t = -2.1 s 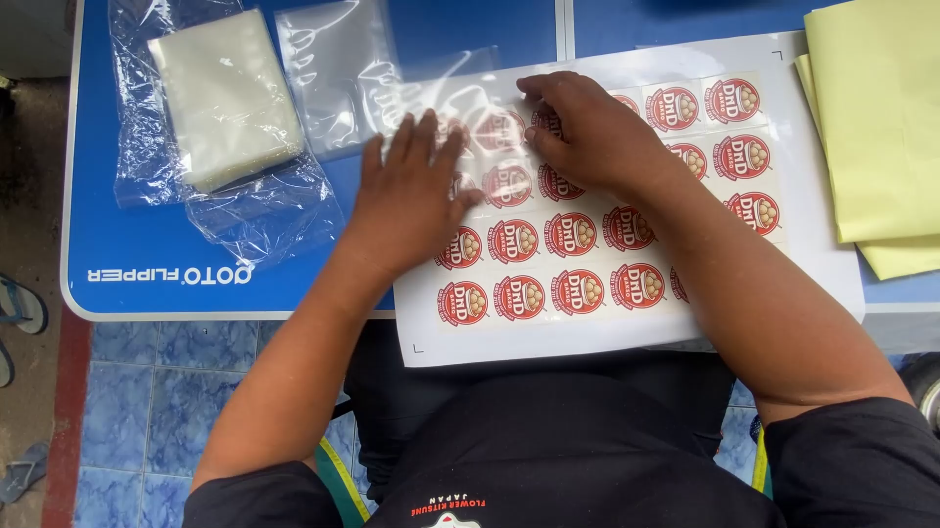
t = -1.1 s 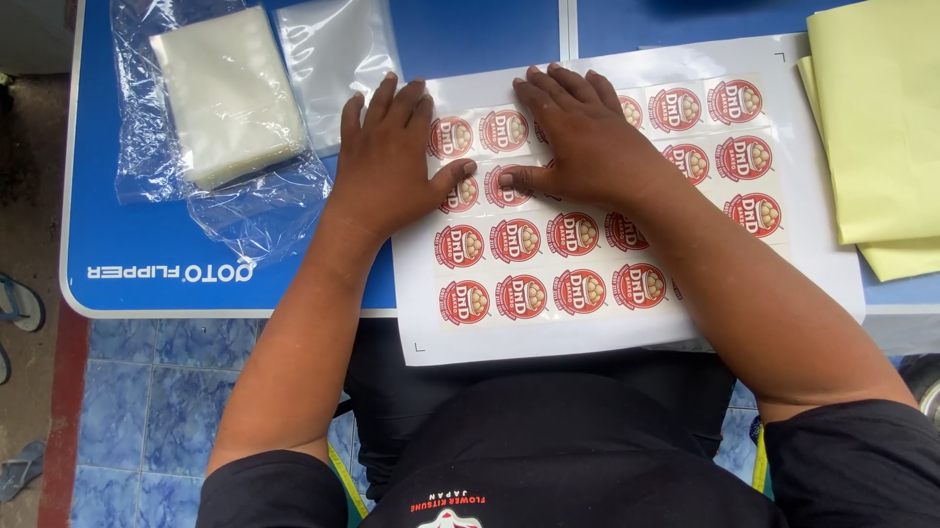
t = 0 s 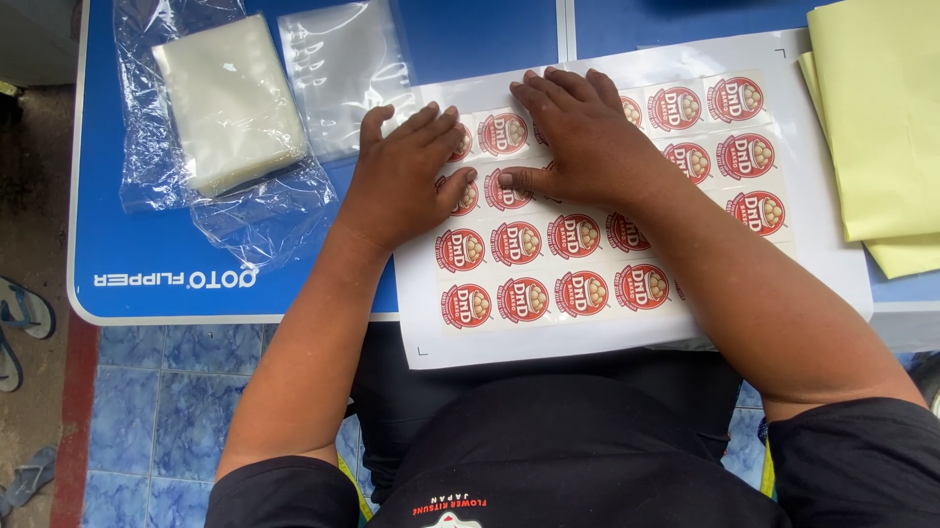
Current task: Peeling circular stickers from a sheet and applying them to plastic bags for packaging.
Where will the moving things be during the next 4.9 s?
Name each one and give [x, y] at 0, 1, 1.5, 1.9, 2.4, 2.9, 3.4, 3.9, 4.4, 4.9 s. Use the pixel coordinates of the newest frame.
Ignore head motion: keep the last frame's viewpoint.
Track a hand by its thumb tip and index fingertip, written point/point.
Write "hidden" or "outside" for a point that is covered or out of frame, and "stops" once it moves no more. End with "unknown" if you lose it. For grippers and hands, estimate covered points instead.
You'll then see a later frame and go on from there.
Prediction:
red round DnD logo sticker: [460, 142] [460, 142] [460, 142] [460, 142] [460, 142] [460, 142] hidden hidden hidden [396, 109]
left hand: [467, 174]/[462, 132] [465, 167]/[465, 151] [473, 165]/[463, 156] [469, 168]/[463, 154] [472, 160]/[462, 159] [452, 163]/[455, 137] [475, 160]/[473, 152] [467, 162]/[472, 153] [465, 159]/[467, 153] [382, 94]/[387, 101]
right hand: [500, 182]/[515, 87] [496, 165]/[489, 146] [498, 162]/[491, 145] [497, 161]/[491, 142] [499, 160]/[493, 142] [496, 159]/[492, 142] [497, 157]/[497, 144] [498, 159]/[496, 143] [498, 162]/[494, 144] [495, 168]/[495, 147]

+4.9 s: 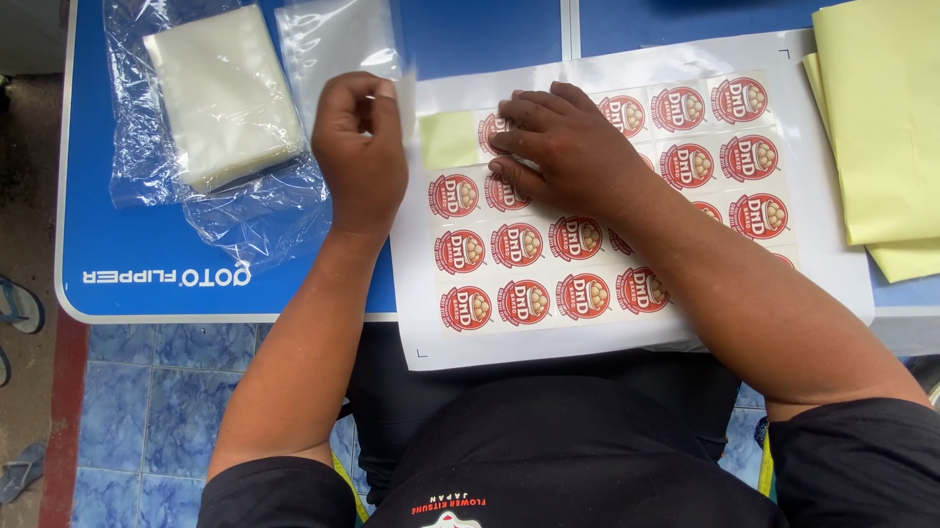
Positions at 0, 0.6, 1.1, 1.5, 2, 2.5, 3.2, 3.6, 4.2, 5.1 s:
clear plastic bag: [345, 62] [345, 62] [345, 62] [364, 68] [483, 110] [509, 137] [509, 136] [503, 130] stops
red round DnD logo sticker: [399, 106] [495, 120] [512, 81] [534, 48] [546, 38] [542, 45] [539, 56] [517, 106] [509, 108] [498, 101]
left hand: [383, 90]/[388, 96] [487, 150]/[484, 141] [432, 127]/[429, 101] [426, 133]/[405, 121] [467, 148]/[477, 118] [493, 182]/[486, 144] [486, 168]/[478, 139] [477, 118]/[475, 97] [485, 84]/[479, 95] [474, 82]/[475, 88]
right hand: [497, 166]/[496, 145] [492, 168]/[511, 140] [541, 100]/[555, 107] [556, 72]/[554, 75] [566, 60]/[568, 67] [566, 57]/[567, 74] [569, 63]/[565, 88] [551, 97]/[546, 121] [545, 100]/[540, 117] [525, 133]/[525, 124]

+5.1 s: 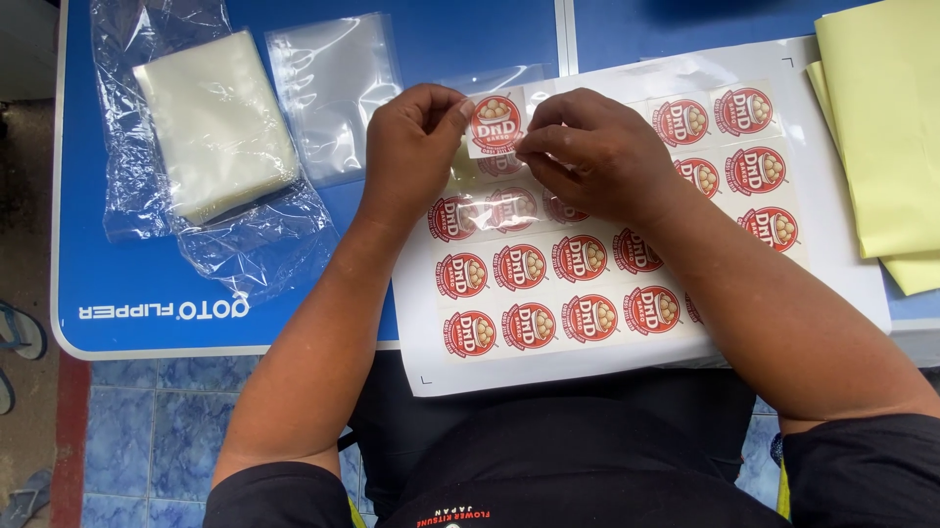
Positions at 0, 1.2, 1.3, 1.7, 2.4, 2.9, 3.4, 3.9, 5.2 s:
red round DnD logo sticker: [495, 125] [503, 151] [503, 152] [502, 153] stops
left hand: [469, 105]/[471, 111] [480, 134]/[475, 130] [484, 138]/[477, 130] [484, 139]/[474, 134] [482, 142]/[472, 137] [480, 147]/[474, 139] [476, 152]/[473, 144] [480, 154]/[465, 124] [487, 175]/[493, 131]
right hand: [523, 154]/[524, 146] [524, 181]/[528, 174] [524, 181]/[526, 176] [525, 181]/[525, 177] [520, 187]/[524, 178] [524, 186]/[524, 178] [523, 189]/[523, 183] [528, 193]/[523, 186] [531, 158]/[519, 128]

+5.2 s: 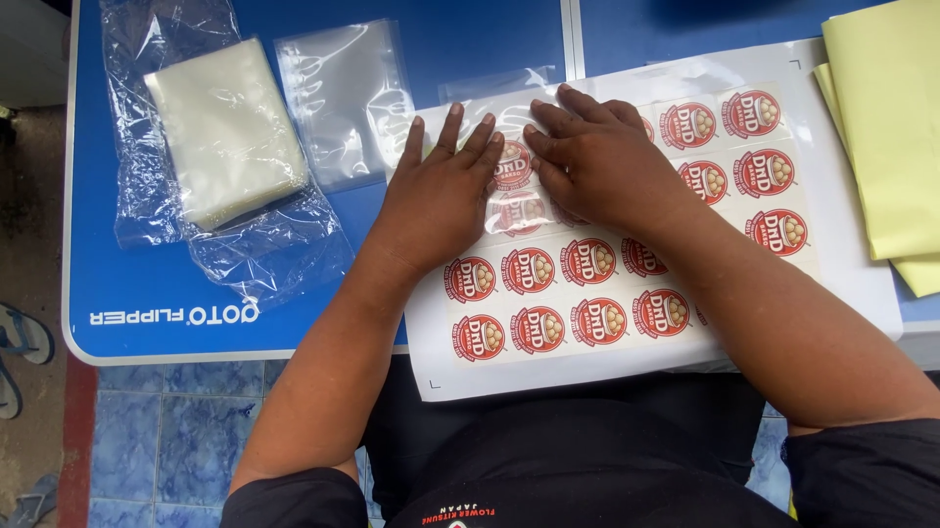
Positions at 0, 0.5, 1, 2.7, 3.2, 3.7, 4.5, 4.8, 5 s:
left hand: [494, 180]/[500, 137] [493, 183]/[449, 101] [440, 120]/[414, 56] [521, 178]/[495, 115] [437, 130]/[446, 91] [415, 138]/[373, 104] [435, 138]/[411, 94] [446, 169]/[454, 168] [457, 213]/[450, 182]
right hand: [537, 164]/[526, 134] [537, 168]/[543, 102] [559, 120]/[566, 55] unknown

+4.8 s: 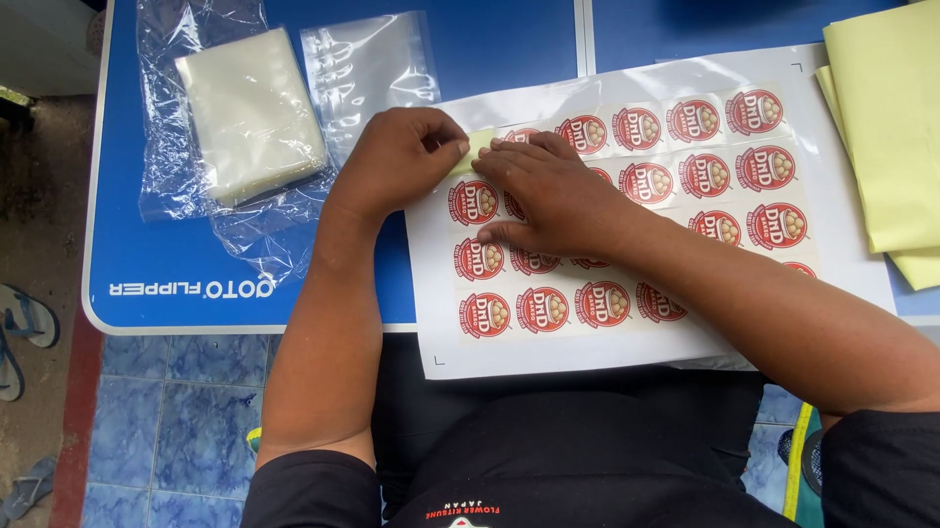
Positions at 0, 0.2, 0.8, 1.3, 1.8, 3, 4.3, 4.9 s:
red round DnD logo sticker: [473, 202] [473, 202] [473, 202] [473, 202] [475, 201] [477, 209] [509, 110] [497, 151]
left hand: [458, 146]/[466, 146] [467, 188]/[461, 160] [446, 199]/[447, 174] [442, 191]/[444, 178] [453, 191]/[455, 185] [446, 201]/[452, 201] [474, 134]/[465, 133] [468, 121]/[467, 128]
right hand: [479, 234]/[477, 166] [479, 217]/[478, 166] [481, 214]/[478, 169] [480, 213]/[478, 169] [478, 215]/[480, 162] [478, 234]/[484, 152] [541, 119]/[546, 126] [529, 148]/[539, 155]

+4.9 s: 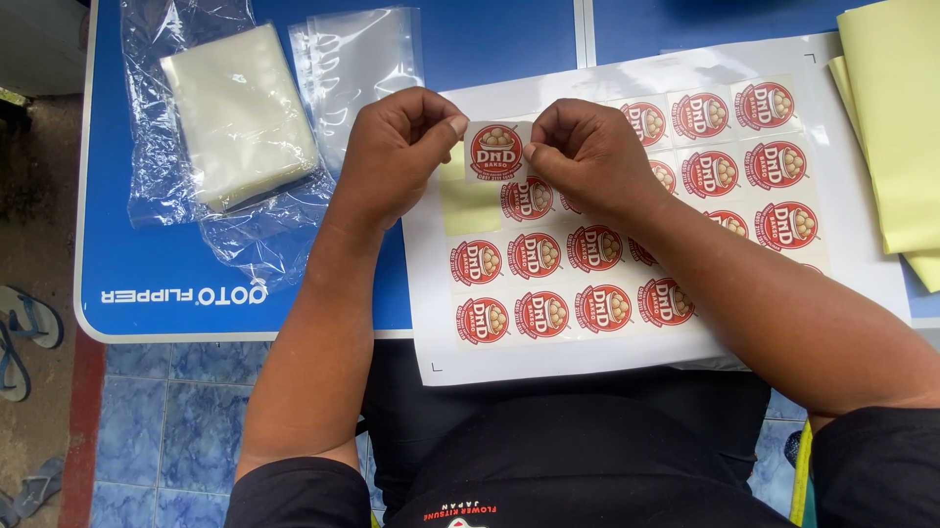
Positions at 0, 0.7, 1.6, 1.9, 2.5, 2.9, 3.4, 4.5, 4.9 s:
red round DnD logo sticker: [495, 151] [492, 135] [523, 80] [540, 53] [545, 49] [557, 43] [547, 53] [509, 142] [498, 114]
clear plastic bag: [364, 84] [364, 84] [382, 88] [411, 97] [425, 99] [495, 144] [517, 150] stops
left hand: [463, 121]/[462, 128] [453, 114]/[453, 126] [415, 138]/[397, 100] [465, 167]/[437, 123] [469, 137]/[457, 143] [553, 206]/[535, 178] [510, 206]/[510, 136] [473, 116]/[473, 129] [457, 101]/[458, 113]
right hand: [528, 148]/[537, 155] [522, 136]/[524, 131] [549, 101]/[554, 101] [567, 79]/[571, 79] [574, 71]/[573, 73] [597, 61]/[587, 65] [588, 64]/[576, 74] [549, 125]/[544, 143] [545, 114]/[527, 106]

